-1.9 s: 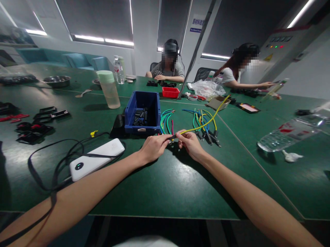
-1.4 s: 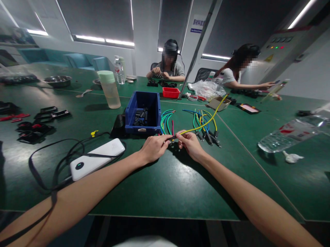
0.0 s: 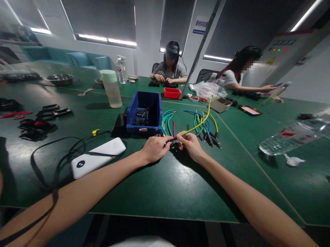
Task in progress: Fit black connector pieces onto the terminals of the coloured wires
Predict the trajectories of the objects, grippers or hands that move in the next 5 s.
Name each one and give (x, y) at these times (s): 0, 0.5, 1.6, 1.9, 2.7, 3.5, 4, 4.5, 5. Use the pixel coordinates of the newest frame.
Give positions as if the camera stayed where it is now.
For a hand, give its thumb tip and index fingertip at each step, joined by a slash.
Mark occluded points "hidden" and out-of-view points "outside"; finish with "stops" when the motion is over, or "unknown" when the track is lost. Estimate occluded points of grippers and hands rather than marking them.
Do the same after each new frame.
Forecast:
yellow-green wire: (203, 121) (201, 121) (198, 121) (198, 121) (198, 121) (200, 122) (206, 126) (216, 132) (214, 124)

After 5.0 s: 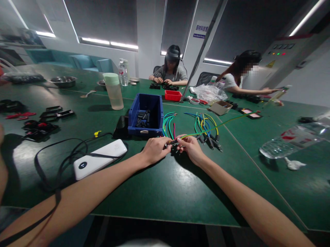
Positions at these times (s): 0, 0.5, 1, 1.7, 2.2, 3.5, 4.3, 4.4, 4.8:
yellow-green wire: (214, 127) (220, 123) (213, 113) (217, 119) (211, 125) stops
black connector sleeve: (173, 142) (180, 141) (188, 140) (207, 139) (206, 139) (208, 139) hidden hidden hidden
red wire: (174, 129) (174, 129) (174, 129) (174, 129) (174, 129) (174, 129) (174, 129) (174, 129) (173, 143)
left hand: (171, 147)/(173, 144) (169, 147)/(171, 145) (168, 149)/(171, 148) (162, 150)/(171, 150) (162, 150)/(171, 150) (164, 148)/(170, 148) (175, 155)/(177, 157) (176, 158)/(176, 160) (179, 171)/(176, 172)
right hand: (177, 140)/(176, 140) (183, 135)/(185, 134) (190, 134)/(192, 131) (206, 134)/(208, 135) (207, 136)/(207, 132) (212, 133)/(213, 131) (197, 136)/(195, 135) (189, 139)/(187, 138) (176, 136)/(171, 136)

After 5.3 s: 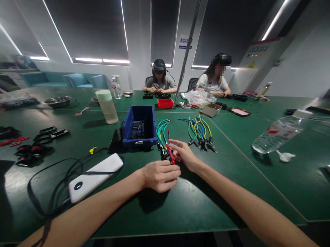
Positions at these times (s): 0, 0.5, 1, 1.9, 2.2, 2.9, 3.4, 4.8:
red wire: (171, 154) (175, 145) (178, 142) stops
left hand: (176, 181)/(174, 182) (172, 166)/(172, 169) (158, 145)/(158, 137) (158, 141)/(148, 142) (158, 141)/(148, 142) (158, 142)/(148, 142) (157, 142)/(150, 140) (162, 148)/(164, 144)
right hand: (170, 145)/(168, 142) (173, 142)/(174, 147) (177, 138)/(178, 144) (176, 139)/(177, 145) (178, 138)/(177, 144) stops

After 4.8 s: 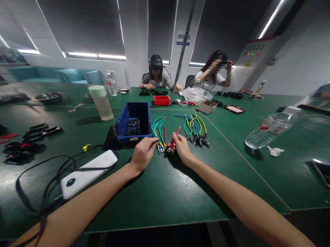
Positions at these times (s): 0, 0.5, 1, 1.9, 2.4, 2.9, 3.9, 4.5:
black connector sleeve: (157, 141) (160, 146) (158, 148) (159, 145) stops
left hand: (157, 144)/(159, 140) (160, 149)/(161, 149) (159, 151)/(161, 151) (159, 149)/(160, 145) (159, 149)/(159, 146) (159, 149)/(159, 147) stops
right hand: (174, 133)/(172, 140) (174, 133)/(173, 137) (178, 132)/(175, 137) (179, 133)/(182, 135) (178, 134)/(182, 135) (178, 134)/(182, 136) (176, 135)/(180, 136) (174, 135)/(179, 136)

